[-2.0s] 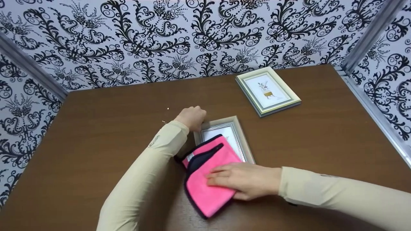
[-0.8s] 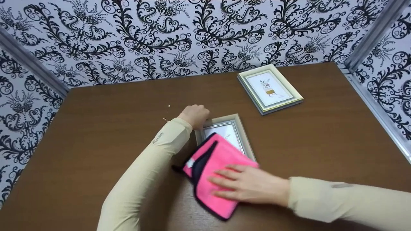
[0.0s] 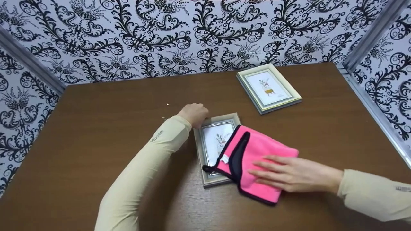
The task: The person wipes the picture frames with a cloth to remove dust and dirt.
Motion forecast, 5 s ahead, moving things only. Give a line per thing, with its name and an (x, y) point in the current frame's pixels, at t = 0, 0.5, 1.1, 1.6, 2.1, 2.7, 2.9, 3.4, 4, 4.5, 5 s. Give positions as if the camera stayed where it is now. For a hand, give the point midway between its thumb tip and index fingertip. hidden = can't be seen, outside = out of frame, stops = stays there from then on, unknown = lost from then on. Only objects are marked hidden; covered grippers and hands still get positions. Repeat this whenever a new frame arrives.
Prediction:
pink cloth with black trim: (256, 164) (227, 171) (225, 171) (240, 168) (217, 163) (213, 154) (216, 172) (208, 140) (205, 177) (199, 151) (201, 164)
right hand: (264, 183) (236, 191) (235, 189) (246, 183) (217, 173) (213, 166) (219, 180) (205, 152) (202, 192) (194, 165) (198, 181)

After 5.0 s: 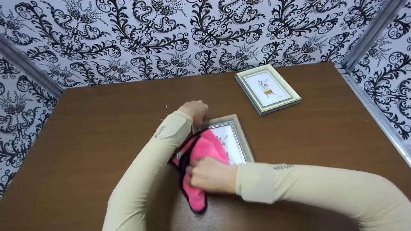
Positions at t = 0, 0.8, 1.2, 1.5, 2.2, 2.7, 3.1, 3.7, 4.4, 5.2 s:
pink cloth with black trim: (201, 167) (201, 165) (200, 164) (205, 176) (206, 151) (200, 133) (203, 145) (198, 128) (200, 132) (198, 137)
left hand: (200, 122) (202, 120) (201, 121) (199, 122) (189, 128) (201, 181) (211, 186) (207, 189) (208, 186) (205, 184)

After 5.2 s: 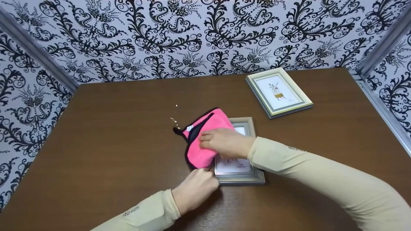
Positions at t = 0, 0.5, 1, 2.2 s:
pink cloth with black trim: (207, 137) (207, 112) (204, 134) (247, 99)
beige picture frame with plant print: (236, 150) (235, 150) (236, 150) (232, 142)
left hand: (212, 184) (211, 185) (212, 184) (212, 173)
right hand: (209, 146) (202, 122) (202, 144) (250, 100)

